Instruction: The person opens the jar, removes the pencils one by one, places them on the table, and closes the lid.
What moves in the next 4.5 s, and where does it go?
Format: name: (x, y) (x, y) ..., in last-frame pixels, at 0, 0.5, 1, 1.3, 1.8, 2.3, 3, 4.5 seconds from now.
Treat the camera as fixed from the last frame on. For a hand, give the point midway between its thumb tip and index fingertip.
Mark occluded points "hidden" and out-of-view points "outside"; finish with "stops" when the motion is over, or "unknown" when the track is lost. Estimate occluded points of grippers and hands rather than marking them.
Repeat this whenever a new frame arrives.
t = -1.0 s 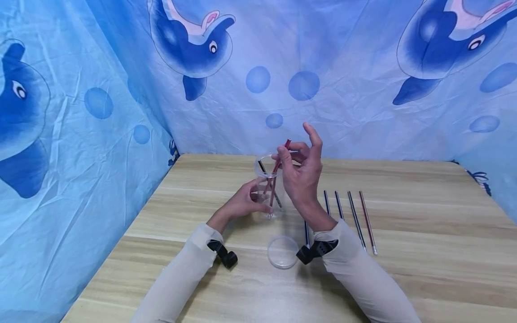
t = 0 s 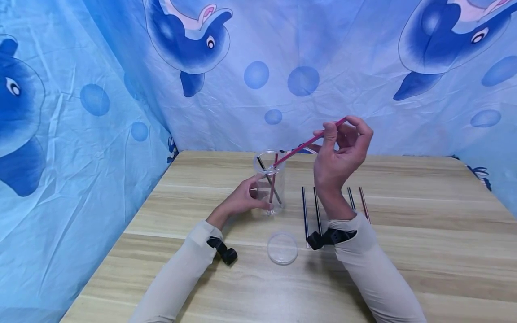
red pencil: (307, 144) (320, 139) (321, 165) (345, 178) (396, 183) (403, 190) (385, 213) (384, 218)
right hand: (334, 119) (355, 115) (338, 126) (346, 136) (395, 145) (399, 155) (374, 184) (368, 194)

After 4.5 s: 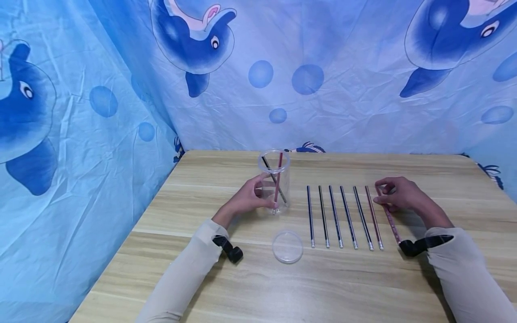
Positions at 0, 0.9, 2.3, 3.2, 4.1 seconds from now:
right hand: (374, 193) (376, 173) (278, 150) (263, 162) (278, 142)

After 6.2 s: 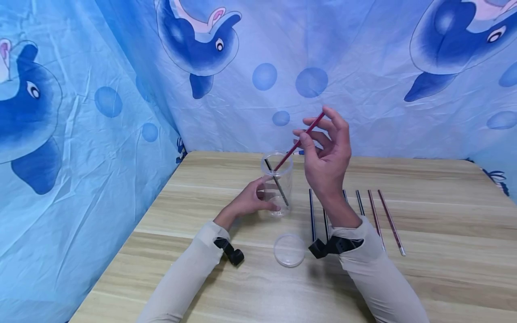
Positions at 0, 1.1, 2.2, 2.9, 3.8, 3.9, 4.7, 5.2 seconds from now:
red pencil: (296, 144) (386, 159) (412, 211) (410, 224) stops
right hand: (309, 120) (407, 125) (398, 182) (391, 200) (394, 190) (395, 183) (324, 166) (285, 160)

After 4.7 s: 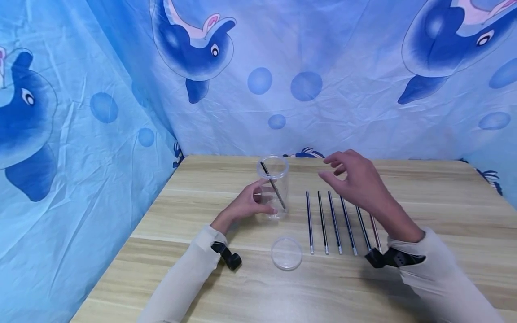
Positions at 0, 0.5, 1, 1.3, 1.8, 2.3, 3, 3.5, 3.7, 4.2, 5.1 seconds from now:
black pencil: (273, 185) (273, 185) (273, 185) (273, 185) (273, 186) (270, 189) (269, 177) (275, 160) (274, 154) (280, 148) (285, 140)
right hand: (319, 168) (280, 164) (265, 163) (262, 166) (259, 169) (258, 169) (261, 155) (270, 141) (273, 135) (288, 122) (291, 116)

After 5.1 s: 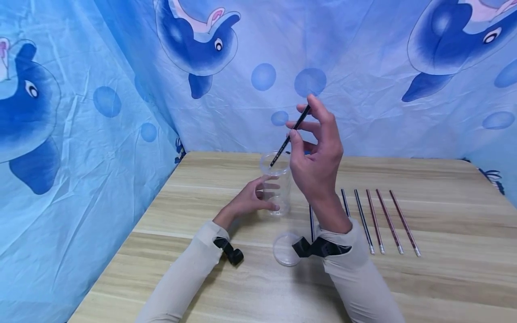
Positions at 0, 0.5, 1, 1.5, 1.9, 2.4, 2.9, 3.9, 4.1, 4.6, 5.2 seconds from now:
black pencil: (290, 136) (327, 116) (363, 119) (404, 145) (432, 177) (429, 212) (421, 224) (418, 225) stops
right hand: (297, 112) (335, 98) (363, 96) (408, 119) (430, 148) (415, 182) (408, 198) (406, 200) (405, 200) (407, 198) (408, 166)

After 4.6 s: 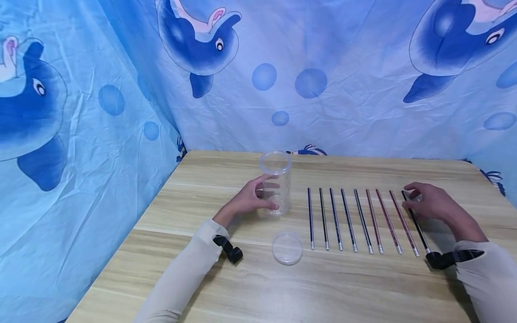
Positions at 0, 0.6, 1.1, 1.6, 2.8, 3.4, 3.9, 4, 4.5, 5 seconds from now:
clear round plastic lid: (287, 249) (287, 249) (287, 249) (287, 249) (287, 249) (287, 215) (284, 165) (280, 163) (275, 161) (275, 160)
right hand: (406, 197) (407, 166) (352, 180) (303, 224) (288, 261) (284, 220) (281, 169) (277, 166) (276, 161) (276, 162)

